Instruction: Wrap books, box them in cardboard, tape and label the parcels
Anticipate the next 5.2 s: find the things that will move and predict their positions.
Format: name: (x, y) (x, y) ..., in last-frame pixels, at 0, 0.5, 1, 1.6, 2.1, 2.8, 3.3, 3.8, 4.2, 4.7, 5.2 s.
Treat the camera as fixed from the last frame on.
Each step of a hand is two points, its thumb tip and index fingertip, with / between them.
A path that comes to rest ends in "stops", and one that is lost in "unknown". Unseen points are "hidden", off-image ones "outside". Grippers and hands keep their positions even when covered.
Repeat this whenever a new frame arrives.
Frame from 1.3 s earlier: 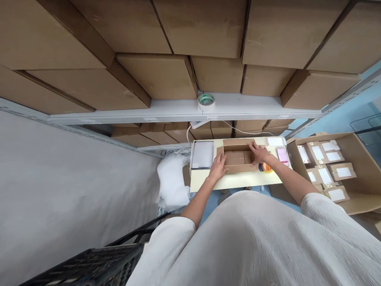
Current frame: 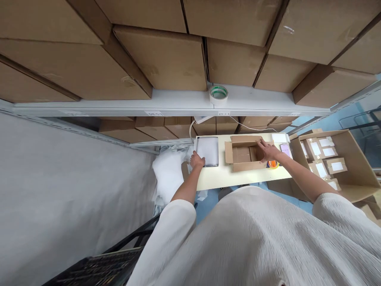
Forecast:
books wrapped in white foam: (207, 151) (208, 151) (209, 151) (208, 142) (257, 139) (254, 145) (254, 143) (252, 149) stops
left hand: (204, 158)/(196, 153) (202, 158)/(194, 153) (205, 156)/(203, 155) (198, 147)/(195, 142) (245, 141)/(247, 136) (245, 141)/(249, 137) (247, 139)/(249, 136) (245, 148)/(247, 144) (242, 149)/(244, 146) (228, 148)/(225, 140) (239, 152)/(235, 141)
right hand: (260, 163)/(256, 140) (261, 163)/(256, 141) (260, 163)/(256, 140) (259, 162)/(254, 140) (261, 160)/(261, 141) (264, 160)/(264, 143) (264, 161)/(263, 143) (264, 161)/(263, 144) (264, 160)/(263, 144) (272, 148)/(273, 140) (270, 146)/(265, 145)

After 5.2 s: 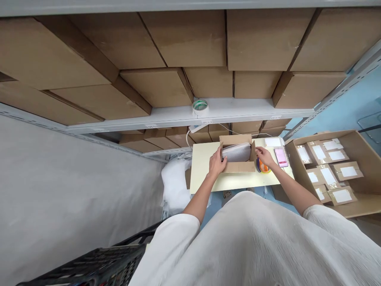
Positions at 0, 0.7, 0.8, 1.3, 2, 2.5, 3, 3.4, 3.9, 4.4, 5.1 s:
orange and blue tape dispenser: (263, 165) (263, 165) (263, 165) (263, 165) (263, 165) (264, 160) (264, 162) (266, 157) (243, 148) (244, 146) (252, 149)
left hand: (225, 157)/(222, 147) (231, 175)/(227, 156) (228, 177)/(226, 156) (227, 158)/(225, 156) (228, 158)/(226, 151) (234, 163)/(236, 155) (235, 164)/(236, 155) (235, 163)/(236, 154) (235, 163)/(236, 155) (235, 163)/(236, 155) (239, 146)/(240, 152)
right hand: (256, 150)/(253, 149) (251, 152)/(248, 150) (250, 152)/(250, 146) (250, 152)/(251, 144) (250, 156)/(246, 149) (261, 160)/(260, 159) (257, 167)/(259, 167) (268, 162)/(267, 163) (251, 149)/(249, 147) (249, 155)/(254, 148) (258, 157)/(261, 150)

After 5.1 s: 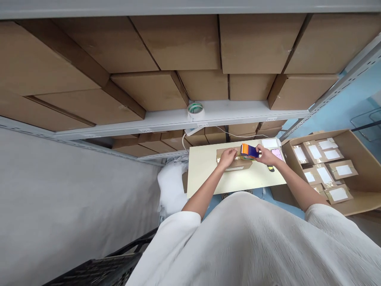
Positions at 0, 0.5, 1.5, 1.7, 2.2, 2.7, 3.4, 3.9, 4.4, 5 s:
orange and blue tape dispenser: (249, 152) (246, 152) (232, 151) (230, 152) (229, 151) (231, 153) (245, 152) (270, 151) (258, 154) (256, 156)
left hand: (236, 149)/(237, 154) (235, 151)/(234, 156) (210, 156)/(208, 159) (210, 158)/(210, 159) (218, 158)/(217, 160) (215, 160)/(217, 156) (223, 163)/(221, 151) stops
right hand: (255, 159)/(258, 152) (254, 159)/(255, 151) (245, 155)/(242, 148) (242, 155)/(240, 148) (240, 155)/(239, 148) (240, 156)/(236, 148) (255, 154)/(252, 149) (281, 155)/(276, 150) (268, 157)/(261, 151) unknown

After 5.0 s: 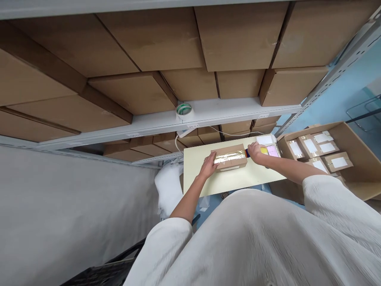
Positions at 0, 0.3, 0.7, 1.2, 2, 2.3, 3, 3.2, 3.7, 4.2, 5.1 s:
orange and blue tape dispenser: (250, 154) (250, 155) (263, 155) (225, 117) (216, 108) stops
left hand: (218, 163)/(215, 151) (218, 164)/(216, 151) (218, 163)/(216, 152) (218, 163)/(217, 152) (217, 164)/(219, 155) (222, 167)/(223, 156) (224, 162)/(224, 156) (239, 156)/(240, 151) (264, 150)/(265, 148) (268, 140)/(269, 139) (267, 137)/(266, 133)

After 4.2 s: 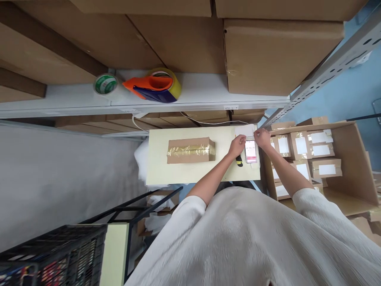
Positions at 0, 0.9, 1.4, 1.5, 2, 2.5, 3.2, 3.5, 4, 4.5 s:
white shipping label: (248, 133) (247, 130) (246, 128) (246, 128) (245, 128) (244, 131) (222, 128) (208, 139) (194, 146) (187, 149)
left hand: (244, 140)/(247, 138) (245, 134)/(245, 129) (243, 134)/(243, 129) (243, 134)/(243, 129) (243, 134)/(243, 130) (235, 133)/(237, 128) (212, 130)/(207, 127) (200, 137)/(192, 136) (169, 148)/(167, 147) (170, 156)/(164, 151)
right hand: (255, 132)/(254, 134) (248, 133)/(246, 134) (249, 133)/(248, 133) (249, 132)/(248, 133) (248, 132)/(248, 133) (251, 133)/(250, 134) (258, 133)/(259, 131) (240, 143)/(241, 134) (198, 150)/(202, 148) (184, 155)/(190, 155)

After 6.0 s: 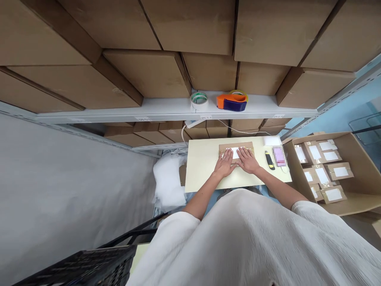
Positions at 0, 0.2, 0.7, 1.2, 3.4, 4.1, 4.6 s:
small cardboard box: (236, 153) (236, 153) (235, 154) (256, 148) (352, 185) (356, 184) (359, 184)
white shipping label: (236, 153) (236, 153) (236, 153) (257, 148) (356, 184) (361, 184) (368, 182)
left hand: (235, 164)/(234, 152) (234, 164)/(232, 150) (229, 166)/(222, 153) (249, 159)/(242, 143) (351, 193)/(348, 183) (342, 180)/(339, 179) (353, 181)/(352, 175)
right hand: (236, 162)/(236, 151) (236, 163)/(237, 150) (242, 160)/(251, 149) (265, 157)/(276, 146) (355, 185)/(356, 184) (351, 189)/(354, 182) (364, 181)/(358, 179)

